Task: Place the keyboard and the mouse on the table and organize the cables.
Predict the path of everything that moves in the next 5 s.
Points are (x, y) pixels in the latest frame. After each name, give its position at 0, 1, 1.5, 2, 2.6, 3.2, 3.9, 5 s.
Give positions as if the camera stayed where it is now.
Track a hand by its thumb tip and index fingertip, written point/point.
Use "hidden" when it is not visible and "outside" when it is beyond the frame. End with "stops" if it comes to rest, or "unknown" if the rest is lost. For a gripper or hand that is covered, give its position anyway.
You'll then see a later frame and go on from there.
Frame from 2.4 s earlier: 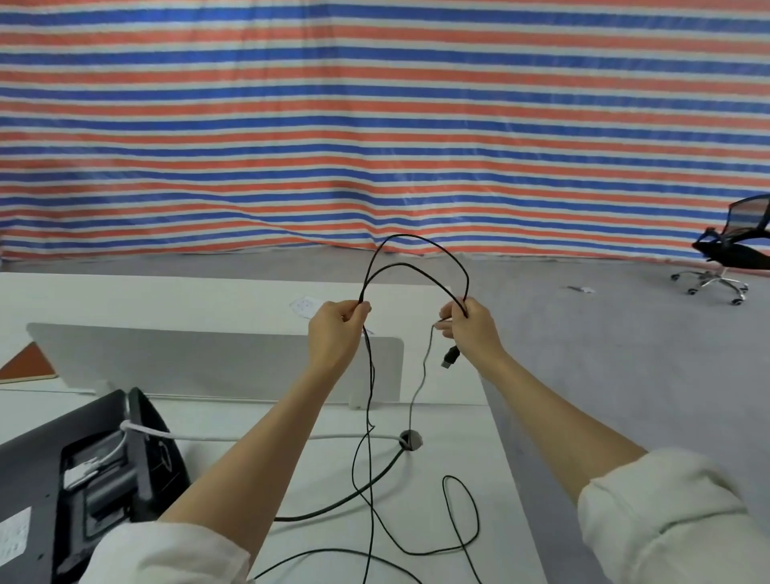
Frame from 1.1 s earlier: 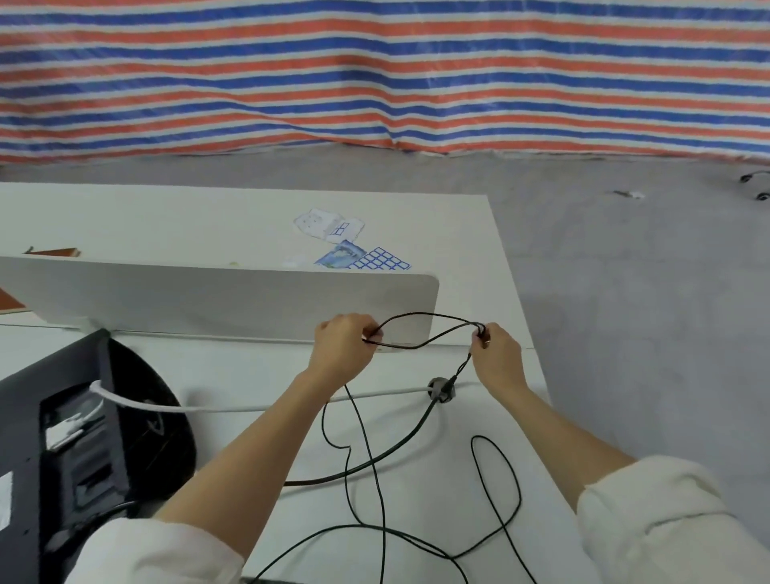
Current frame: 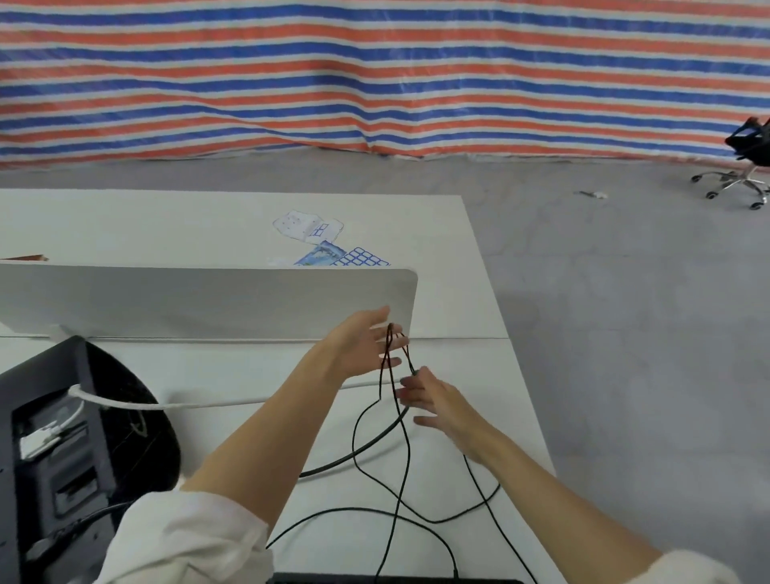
thin black keyboard USB cable: (401, 415) (380, 426) (427, 401) (337, 432) (359, 442) (408, 478) (420, 469) (413, 495)
thin black mouse USB cable: (359, 421) (436, 503) (436, 433) (454, 429) (451, 432) (463, 461) (456, 448) (425, 492)
left hand: (394, 314)/(397, 322) (390, 441)/(387, 438) (417, 359)/(424, 363) (389, 373)/(398, 383) (403, 369)/(402, 360) (411, 423)/(414, 410) (412, 466)/(408, 438) outside
right hand: (418, 367)/(400, 383) (456, 453)/(447, 461) (437, 436)/(427, 442) (440, 384)/(444, 372) (455, 360)/(455, 348) (452, 425)/(462, 412) (449, 458)/(453, 426) outside

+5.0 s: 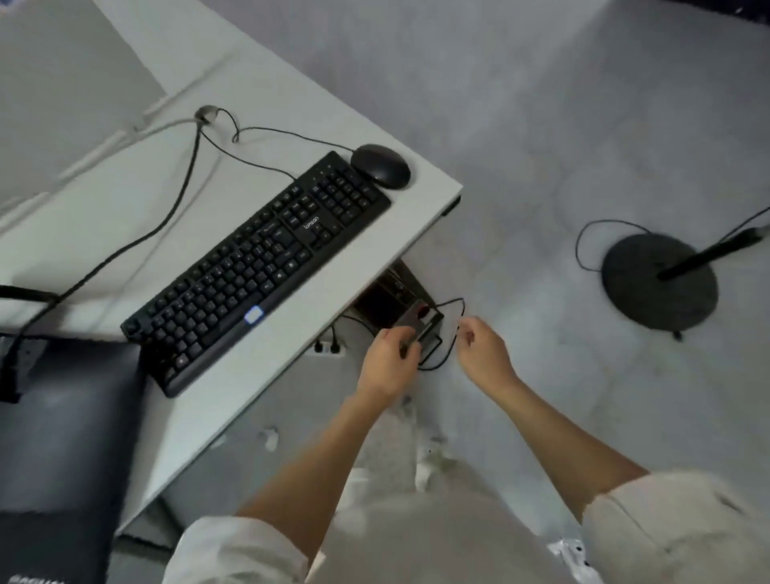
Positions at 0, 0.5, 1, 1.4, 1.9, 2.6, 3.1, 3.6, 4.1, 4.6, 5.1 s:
thin black keyboard USB cable: (238, 159) (238, 159) (238, 159) (238, 159) (238, 159) (317, 265) (332, 304) (375, 270) (383, 256) (373, 270) (385, 269)
thin black mouse USB cable: (271, 129) (271, 129) (271, 129) (271, 129) (271, 129) (320, 269) (334, 305) (377, 262) (387, 240) (376, 263) (401, 262)
left hand: (416, 340)/(411, 325) (407, 384)/(404, 380) (331, 312)/(330, 308) (310, 281)/(308, 275) (326, 241)/(315, 233) (327, 279)/(331, 278) (338, 312)/(346, 314) (379, 304)/(385, 300) (399, 297)/(406, 305) (381, 291)/(387, 294) (371, 289)/(376, 288)
right hand: (461, 332)/(455, 320) (449, 401)/(448, 388) (374, 331)/(370, 318) (337, 298)/(344, 278) (332, 286)/(341, 266) (349, 304)/(353, 283) (355, 340)/(352, 312) (393, 303)/(389, 308) (420, 302)/(408, 297) (390, 326)/(383, 310) (418, 301)/(413, 304)

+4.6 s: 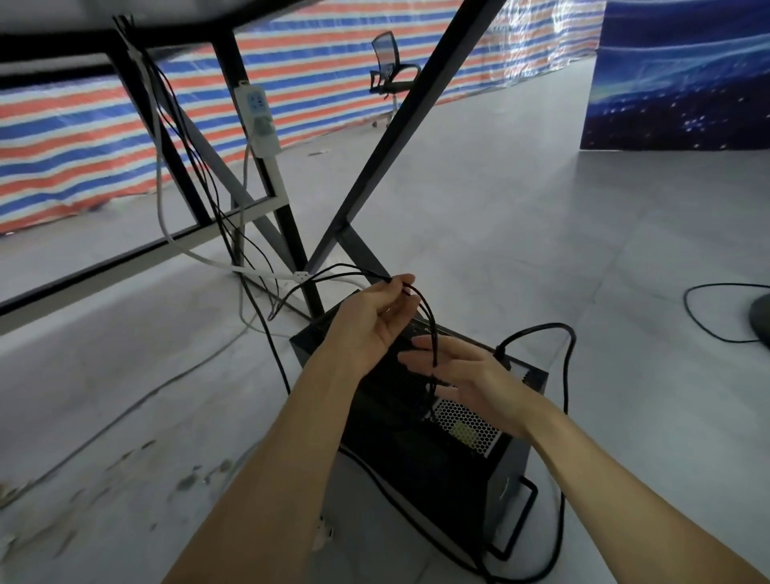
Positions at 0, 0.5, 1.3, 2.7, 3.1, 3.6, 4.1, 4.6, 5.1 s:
thin black keyboard USB cable: (379, 278) (402, 273) (448, 269) (434, 208) (415, 249) (431, 263) (338, 171) (235, 345) (195, 342)
thin black mouse USB cable: (385, 278) (431, 271) (480, 240) (489, 194) (456, 242) (424, 224) (392, 238) (262, 346) (211, 364)
left hand: (400, 280)/(413, 278) (377, 294)/(386, 291) (434, 320)/(450, 317) (413, 215)/(416, 214) (385, 258)/(387, 270) (400, 259)/(414, 280) (276, 207)/(293, 203) (174, 302)/(188, 301) (103, 303)/(115, 307)
right hand: (427, 372)/(405, 344) (487, 305)/(477, 305) (480, 303)/(464, 303) (524, 248)/(507, 240) (491, 256)/(480, 279) (459, 229)/(448, 244) (443, 240)/(441, 256) (318, 345)/(322, 360) (250, 383)/(243, 401)

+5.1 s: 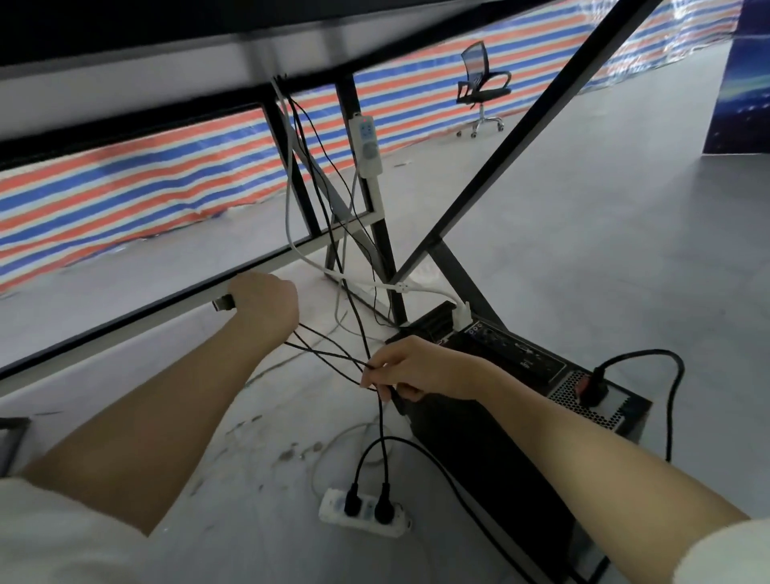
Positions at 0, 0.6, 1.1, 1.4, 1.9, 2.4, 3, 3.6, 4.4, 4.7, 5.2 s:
thin black keyboard USB cable: (319, 337) (353, 344) (253, 321) (357, 372) (361, 319) (358, 353) (370, 360) (376, 357) (385, 362) stops
thin black mouse USB cable: (343, 356) (380, 371) (315, 385) (374, 359) (511, 326) (511, 323) (492, 317) (502, 324) (500, 288) (509, 291) (513, 281)
left hand: (262, 301)/(267, 304) (318, 351)/(323, 354) (206, 350)/(222, 346) (327, 360)/(330, 368) (399, 329)/(408, 314) (434, 313)/(436, 314) (432, 308)/(437, 301) (448, 293)/(455, 295) (489, 332)/(488, 333) (495, 321)/(494, 323) (509, 315)/(503, 314)
right hand: (368, 376)/(362, 390) (449, 369)/(451, 363) (359, 380)/(361, 377) (414, 352)/(419, 367) (534, 331)/(525, 335) (526, 325)/(509, 328) (518, 323)/(503, 327) (512, 326)/(497, 326) (522, 309)/(524, 318) (524, 310)/(527, 319) (523, 301)/(523, 312)

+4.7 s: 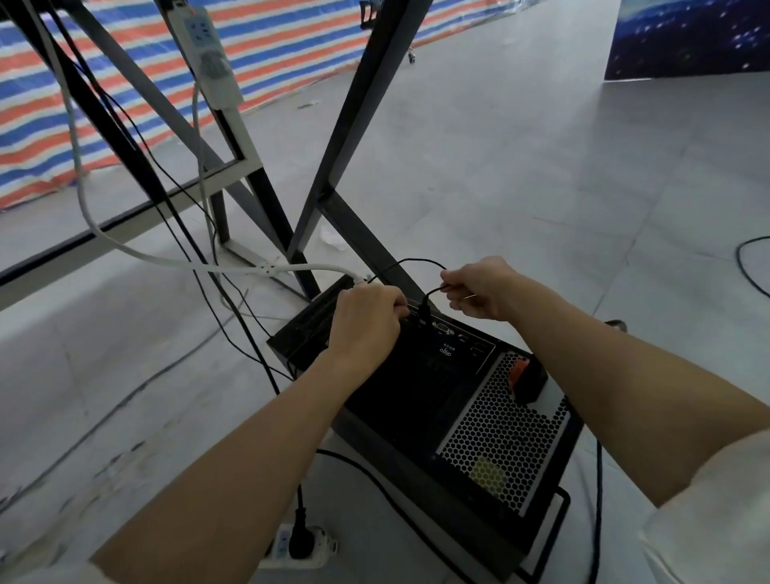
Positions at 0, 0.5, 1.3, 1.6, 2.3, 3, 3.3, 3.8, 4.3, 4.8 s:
thin black keyboard USB cable: (279, 373) (282, 368) (282, 366) (282, 371) (260, 363) stops
thin black mouse USB cable: (415, 259) (419, 243) (412, 246) (419, 240) (455, 261) (455, 261) (455, 261) (455, 261) hidden hidden
black computer tower: (433, 409) (433, 409) (433, 409) (433, 409) (433, 409) (433, 409) (434, 413) (423, 386) (371, 347) (387, 378)
left hand: (405, 298)/(405, 299) (422, 288)/(415, 286) (421, 293)/(411, 286) (424, 296)/(412, 288) (554, 498)/(562, 430) (509, 475)/(529, 430) (487, 401)/(486, 361) (421, 417)/(397, 340) (374, 374)/(306, 347) (337, 348)/(295, 325)
right hand: (441, 276)/(445, 289) (438, 266)/(439, 281) (443, 278)/(447, 290) (450, 270)/(458, 284) (616, 583)/(581, 538) (548, 583)/(519, 526) outside/(531, 545) (504, 553)/(550, 530) (413, 403)/(455, 442) (377, 331)/(403, 376)

